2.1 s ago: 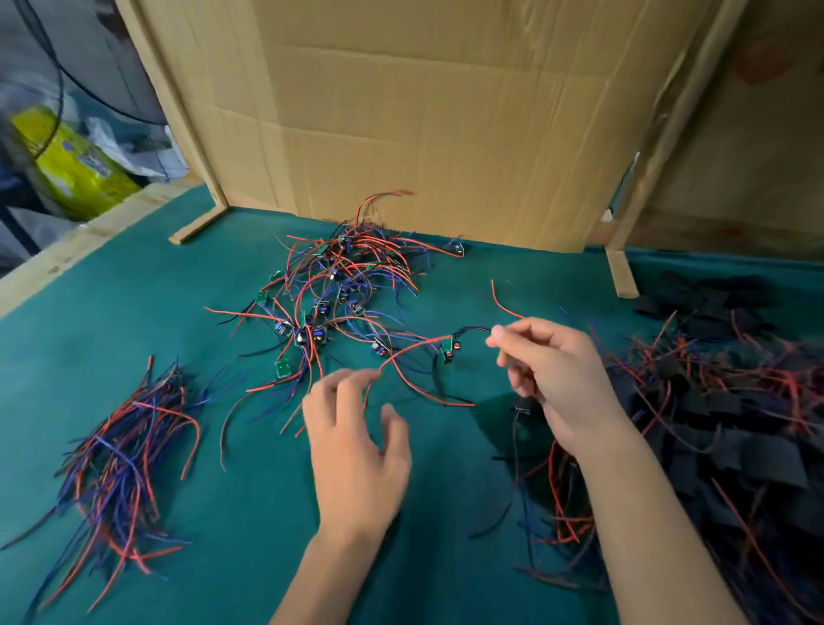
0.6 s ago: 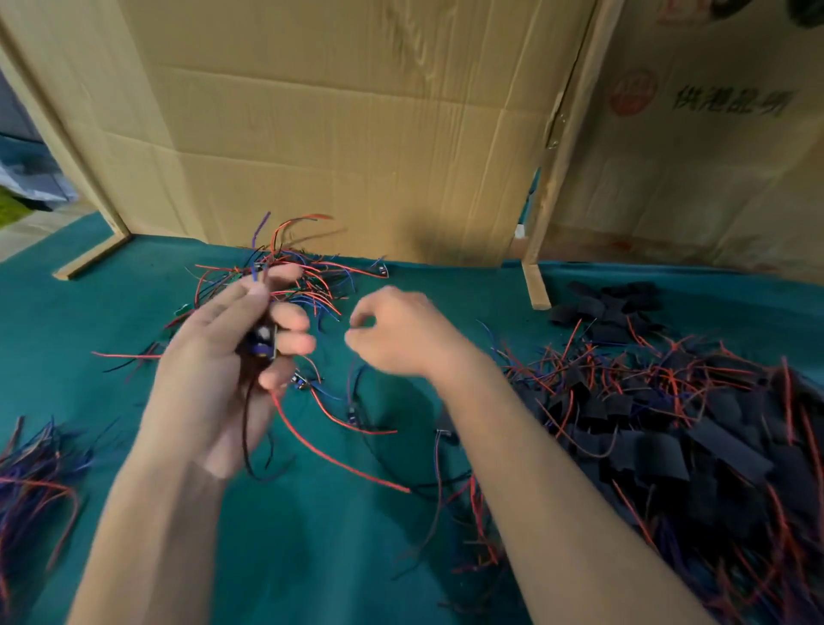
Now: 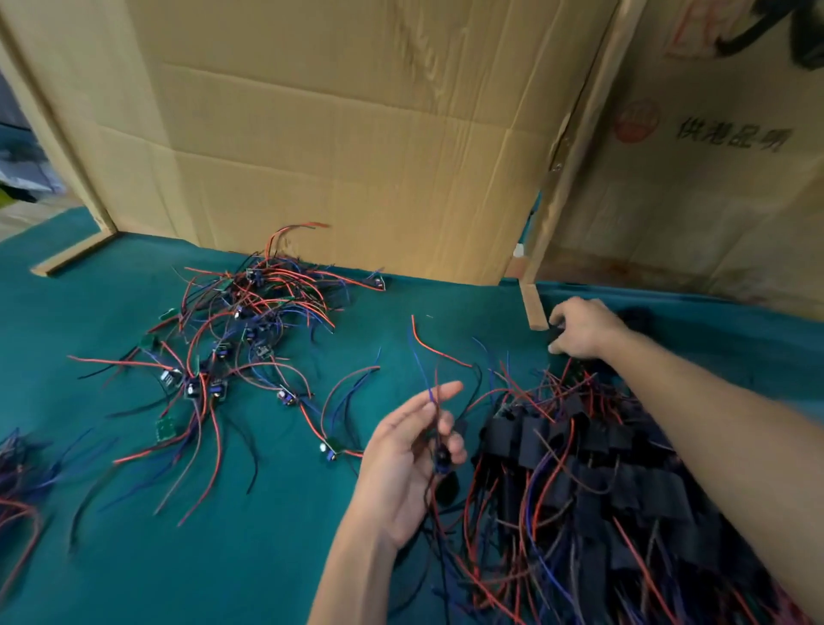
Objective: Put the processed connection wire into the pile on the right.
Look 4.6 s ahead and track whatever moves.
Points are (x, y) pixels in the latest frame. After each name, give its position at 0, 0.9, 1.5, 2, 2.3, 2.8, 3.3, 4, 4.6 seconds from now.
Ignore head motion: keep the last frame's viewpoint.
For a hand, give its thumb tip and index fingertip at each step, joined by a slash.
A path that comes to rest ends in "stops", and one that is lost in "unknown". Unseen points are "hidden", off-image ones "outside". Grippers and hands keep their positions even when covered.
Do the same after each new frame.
small circuit board with wires: (440, 457) (437, 472) (432, 479) (437, 495) (434, 497) (433, 505) (441, 515) (444, 435) (450, 408)
black insulation sleeve: (558, 331) (438, 387) (420, 407) (477, 355) (473, 350) (453, 378) (436, 418) (456, 405) (449, 386)
left hand: (443, 409)/(465, 395) (430, 390)/(449, 390) (429, 420)/(442, 379) (421, 390)/(454, 387) (431, 397)/(449, 386) (445, 406)/(465, 408) (440, 409)/(467, 409) (448, 422)/(486, 411) (446, 409)/(451, 417)
right hand: (547, 350)/(556, 323) (433, 399)/(422, 376) (412, 411)/(404, 387) (473, 341)/(483, 333) (477, 341)/(487, 333) (447, 356)/(457, 340) (430, 388)/(436, 392) (492, 323)/(493, 315) (455, 380)/(453, 354)

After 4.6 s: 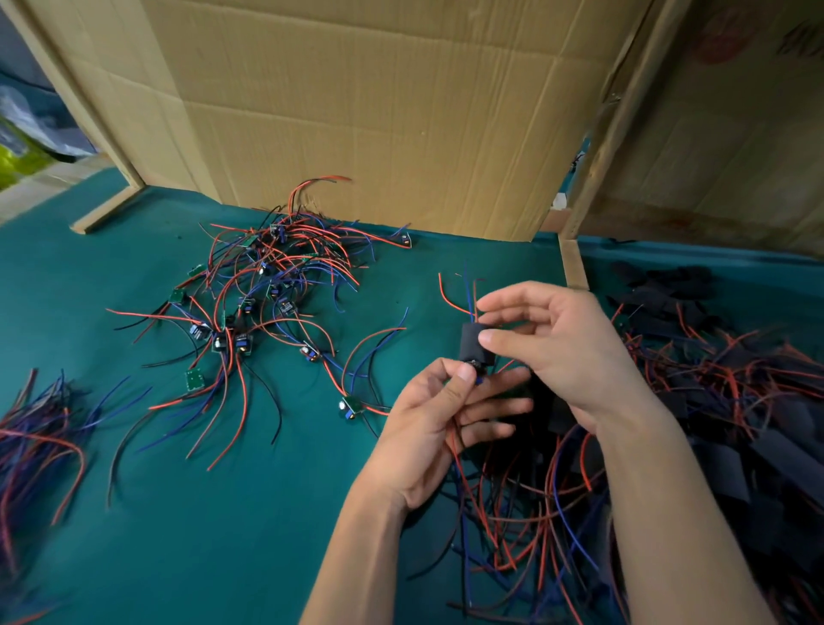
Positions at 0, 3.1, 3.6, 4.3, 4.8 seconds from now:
small circuit board with wires: (348, 407) (404, 232) (467, 392) (476, 412) (469, 419)
left hand: (471, 368)/(477, 376) (491, 406)/(517, 377) (465, 358)/(500, 377) (478, 379)/(494, 353) (470, 362)/(499, 362)
right hand: (482, 338)/(481, 310) (397, 217)/(393, 211) (469, 373)/(469, 368) (618, 318)/(631, 285) (630, 288)/(665, 256)

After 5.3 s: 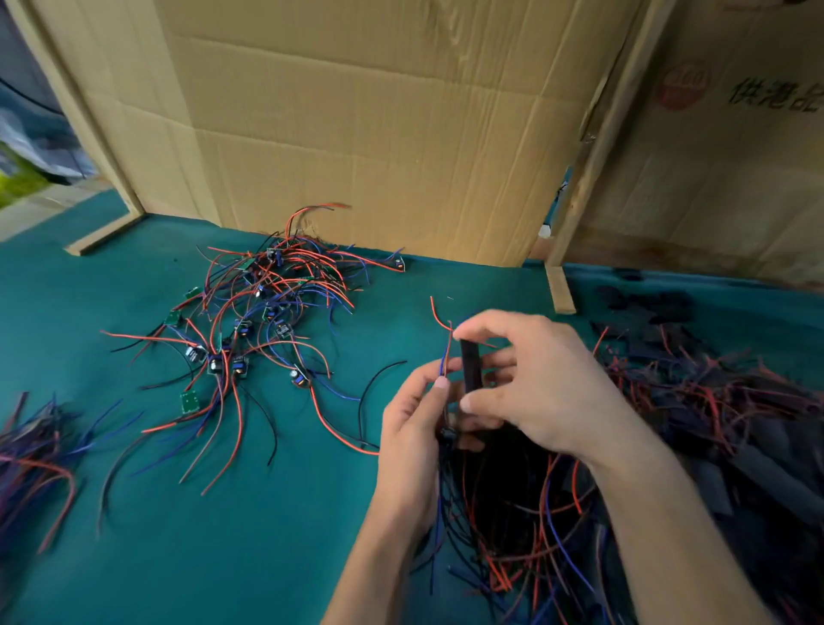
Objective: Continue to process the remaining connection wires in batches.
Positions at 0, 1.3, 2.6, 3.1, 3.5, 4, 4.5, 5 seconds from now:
small circuit board with wires: (447, 436) (462, 438) (451, 439) (446, 440) (448, 435) (456, 430) (464, 390) (457, 392)
black insulation sleeve: (471, 366) (547, 301) (477, 355) (458, 374) (457, 396) (470, 401) (479, 365) (461, 379)
left hand: (448, 381)/(471, 368) (472, 395)/(496, 396) (456, 401)/(476, 379) (438, 404)/(445, 357) (449, 443)/(448, 360) (461, 443)/(450, 336) (461, 398)/(454, 383) (458, 397)/(454, 375)
right hand: (464, 412)/(451, 346) (557, 295)/(582, 287) (478, 347)/(531, 268) (459, 369)/(481, 313) (455, 399)/(450, 346) (471, 393)/(463, 353) (490, 355)/(482, 330) (473, 368)/(471, 346)

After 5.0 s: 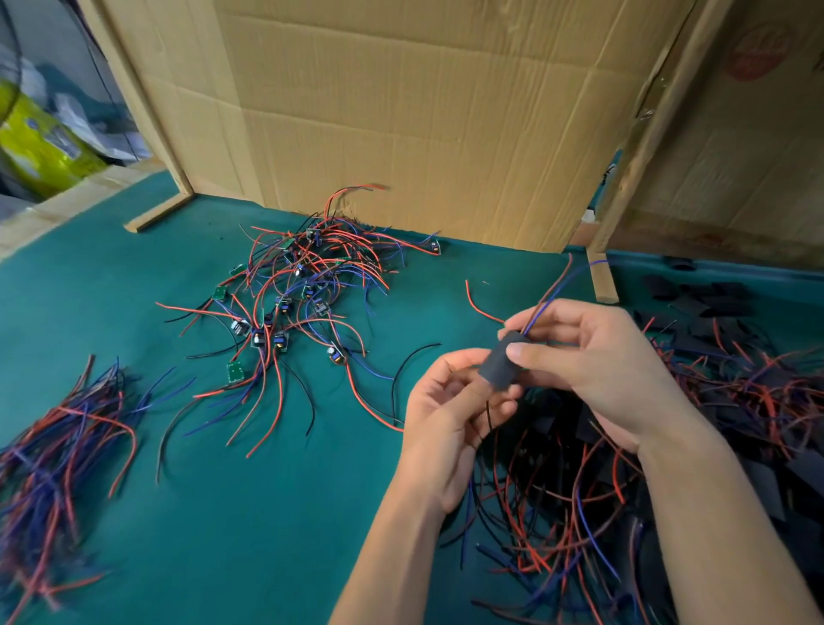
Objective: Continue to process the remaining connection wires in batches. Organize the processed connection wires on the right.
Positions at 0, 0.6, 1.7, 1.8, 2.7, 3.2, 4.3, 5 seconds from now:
black insulation sleeve: (505, 361) (563, 373) (563, 373) (563, 373) hidden hidden hidden hidden
small circuit board with wires: (335, 353) (320, 351) (487, 378) (496, 387) (482, 405) (495, 417) (491, 432) (484, 438)
black insulation sleeve: hidden hidden hidden (681, 336) (514, 339) (526, 324) (545, 309) (589, 307)
left hand: (495, 382)/(492, 360) (348, 347)/(322, 357) (497, 395)/(493, 342) (498, 398)/(499, 350) (491, 368)/(506, 357) (523, 393)/(525, 378) (495, 375)/(507, 368) (496, 387)/(510, 369)
right hand: (512, 353)/(510, 331) (605, 329)/(629, 310) (673, 349)/(684, 341) (667, 358)/(681, 342) (482, 357)/(528, 344) (494, 321)/(518, 279) (516, 307)/(536, 289) (616, 271)/(620, 288)

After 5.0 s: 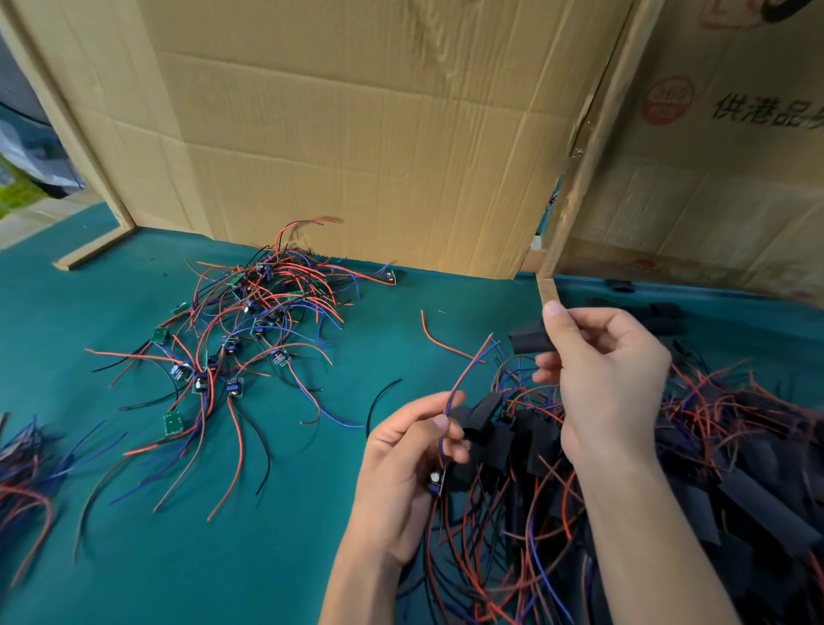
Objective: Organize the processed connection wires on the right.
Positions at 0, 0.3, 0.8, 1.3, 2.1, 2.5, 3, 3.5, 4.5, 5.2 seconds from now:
small circuit board with wires: (435, 481) (436, 483) (437, 483) (442, 482) (439, 477) (457, 449) (457, 419) (456, 393) (445, 400) (445, 403)
black insulation sleeve: (532, 339) (513, 341) (463, 397) (449, 421) (442, 440) (451, 405) (435, 390) (420, 382) (409, 389) (420, 394)
left hand: (446, 425)/(460, 404) (449, 427)/(460, 405) (455, 428)/(463, 394) (443, 406)/(472, 385) (442, 398)/(475, 426) (449, 426)/(461, 380) (459, 427)/(433, 373) (418, 406)/(402, 380) (412, 404)/(398, 363) (422, 407)/(419, 369)
right hand: (554, 304)/(558, 320) (525, 310)/(530, 326) (447, 359)/(474, 330) (435, 358)/(433, 375) (455, 351)/(425, 349) (487, 342)/(462, 332) (458, 454)/(436, 380) (459, 417)/(450, 385) (448, 420)/(455, 390) (449, 416)/(457, 393)

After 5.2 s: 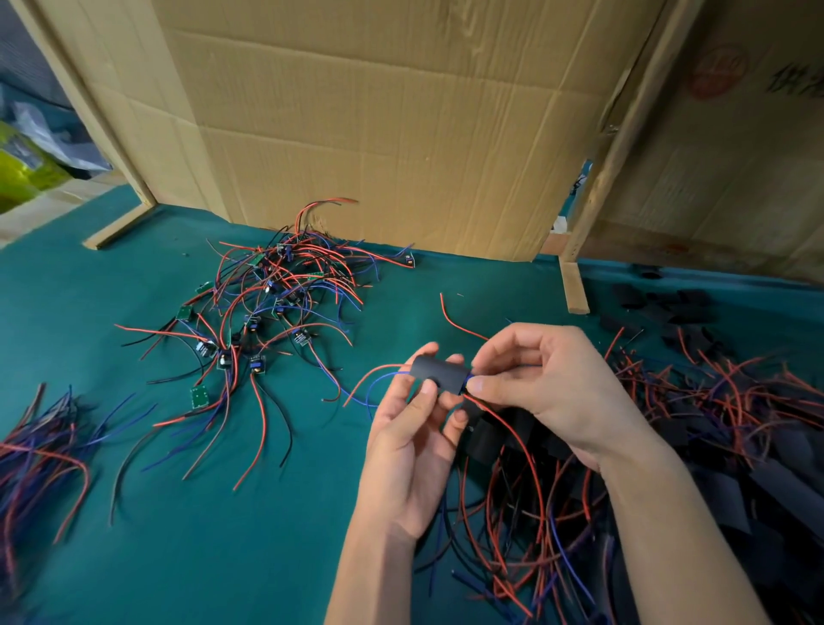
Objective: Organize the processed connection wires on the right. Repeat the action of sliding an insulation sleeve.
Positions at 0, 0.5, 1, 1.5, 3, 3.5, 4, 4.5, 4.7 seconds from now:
small circuit board with wires: (465, 384) (491, 400) (483, 394) stops
black insulation sleeve: (439, 375) (480, 390) stops
small circuit board with wires: (300, 338) (300, 338) (292, 334) (352, 322) (447, 416) (428, 419) (428, 408) (439, 419) (443, 420)
black insulation sleeve: hidden hidden hidden hidden (615, 284) (435, 363) (531, 290) (531, 295) (483, 321)
left hand: (441, 387)/(438, 350) (466, 396)/(474, 387) unknown
right hand: (469, 396)/(479, 373) (474, 365)/(475, 348) (319, 360)/(307, 346) (400, 331)/(390, 323) (599, 301)/(599, 287) (389, 390)/(410, 359) (501, 283)/(502, 273) (542, 270)/(522, 272) (474, 301)/(483, 290)

